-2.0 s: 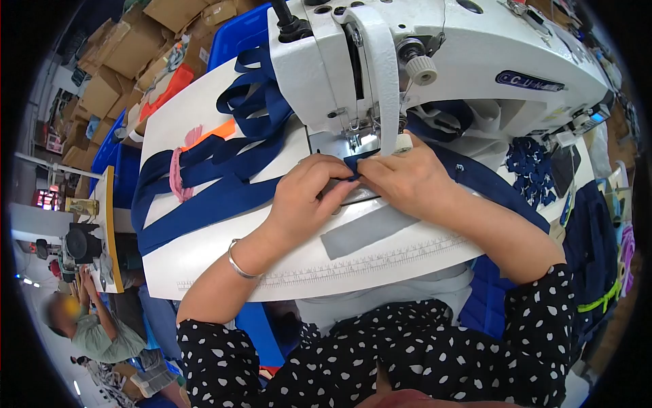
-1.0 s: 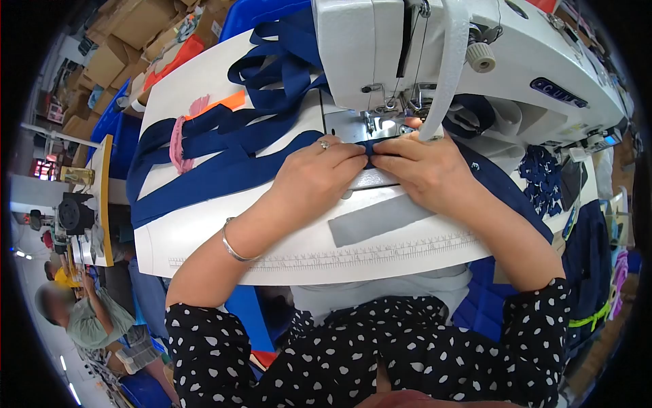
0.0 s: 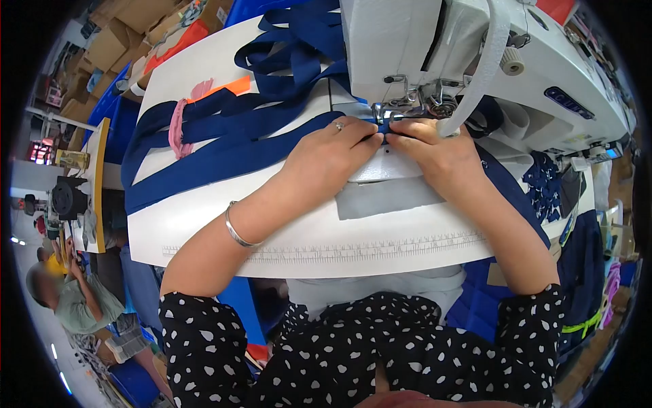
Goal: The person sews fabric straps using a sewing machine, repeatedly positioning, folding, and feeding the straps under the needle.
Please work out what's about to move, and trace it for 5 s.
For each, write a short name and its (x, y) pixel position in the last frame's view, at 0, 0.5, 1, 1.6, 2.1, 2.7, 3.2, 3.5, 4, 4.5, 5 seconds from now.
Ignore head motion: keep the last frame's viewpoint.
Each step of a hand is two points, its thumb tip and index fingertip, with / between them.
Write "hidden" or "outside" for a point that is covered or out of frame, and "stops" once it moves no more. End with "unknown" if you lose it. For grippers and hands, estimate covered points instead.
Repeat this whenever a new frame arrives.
dark navy fabric strap: (506, 187) (503, 185) (421, 116) (481, 162) (474, 190) (409, 182) (396, 175) (397, 173) (402, 162) (399, 148) (484, 144)
gray fabric strap: (387, 197) (387, 197) (387, 197) (428, 190) (425, 188) (513, 178) (508, 178) (508, 177) (512, 174) (518, 158) (506, 166)
left hand: (357, 156)/(379, 136) (351, 147)/(374, 127) (355, 144)/(370, 124) (364, 194)/(360, 181) (363, 193)/(371, 191) (378, 188)/(380, 179) (372, 178)/(375, 155) (370, 177)/(371, 158) (381, 160)/(379, 155) (361, 150)/(373, 139) (344, 160)/(362, 148)
right hand: (413, 149)/(396, 138) (419, 139)/(395, 124) (445, 148)/(428, 121) (504, 194)/(503, 172) (487, 181)/(471, 168) (415, 187)/(422, 170) (403, 179)/(416, 168) (404, 176)/(406, 157) (414, 166)/(411, 147) (417, 153)/(396, 145) (407, 162)/(385, 151)

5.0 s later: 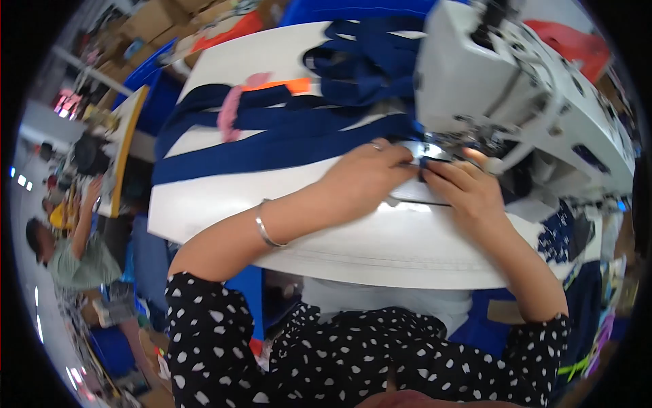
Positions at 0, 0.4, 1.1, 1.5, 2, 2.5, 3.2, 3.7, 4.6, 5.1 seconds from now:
blue fabric strap: (285, 153) (286, 148) (288, 150) (313, 150) (288, 164) (296, 165) (289, 166) (291, 162) (296, 160) (305, 157)
left hand: (391, 177)/(409, 169) (203, 174)/(205, 154) (225, 168)/(224, 133) (325, 178)/(345, 151) (398, 180)/(417, 166) (413, 184)/(427, 174) (412, 162)/(417, 155) (407, 181)/(419, 173) (410, 172)/(423, 162) (407, 171)/(424, 161)
right hand: (445, 189)/(429, 175) (447, 190)/(429, 173) (442, 191)/(430, 176) (445, 194)/(431, 175) (436, 192)/(434, 172) (434, 189)/(442, 183) (440, 188)/(439, 178) (444, 189)/(436, 179) (453, 180)/(439, 165) (452, 184)/(437, 168)

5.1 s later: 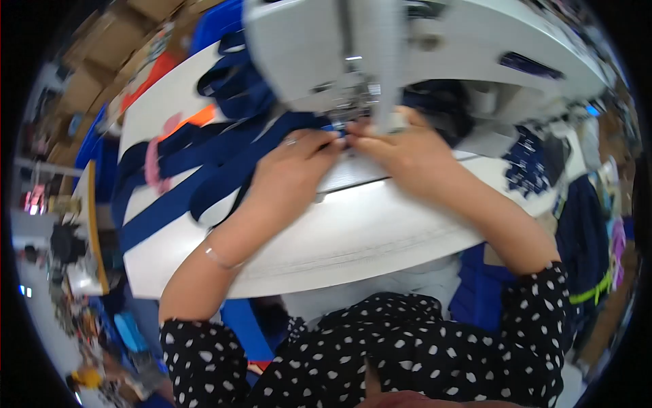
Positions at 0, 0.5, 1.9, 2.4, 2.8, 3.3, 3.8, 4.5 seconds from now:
blue fabric strap: (212, 190) (225, 184) (203, 198) (203, 198) (202, 200) (203, 197) stops
dark navy fabric strap: (453, 124) (435, 142) (435, 142) (435, 142) (457, 129) stops
small navy fabric tab: hidden (527, 169) (383, 210) (363, 185) (345, 130) stops
left hand: (323, 161)/(337, 144) (318, 160)/(341, 141) (369, 221)/(377, 207) (349, 198)/(348, 181) (335, 152)/(335, 139) (332, 137)/(327, 131) (330, 138)/(330, 129) (334, 151)/(335, 145)
right hand: (379, 156)/(356, 145) (523, 171)/(526, 160) (384, 220)/(390, 204) (379, 195)/(377, 179) (367, 140)/(359, 135) (370, 141)/(355, 129) (368, 141)/(354, 132) (372, 143)/(359, 136)

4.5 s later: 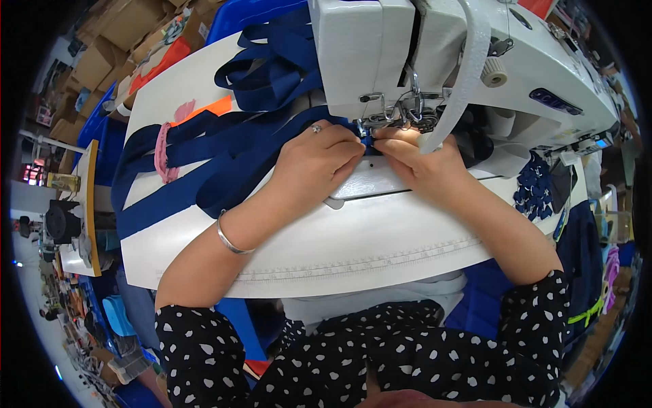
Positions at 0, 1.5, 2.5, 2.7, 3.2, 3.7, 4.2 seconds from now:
blue fabric strap: (216, 188) (219, 185) (221, 182) (223, 184) (223, 180) (248, 148) (248, 148)
dark navy fabric strap: (477, 148) (480, 134) (483, 138) (481, 138) (481, 139) (475, 135) (475, 135)
left hand: (355, 158)/(357, 152) (344, 160)/(358, 145) (340, 157)/(363, 144) (339, 150)/(354, 139) (335, 148)/(354, 135) (348, 178)/(350, 152) (335, 326)/(340, 295)
right hand: (392, 154)/(381, 146) (419, 108)/(412, 118) (388, 146)/(400, 143) (392, 143)/(397, 138) (391, 139)/(385, 129) (383, 141)/(394, 126) (517, 171)/(521, 159)

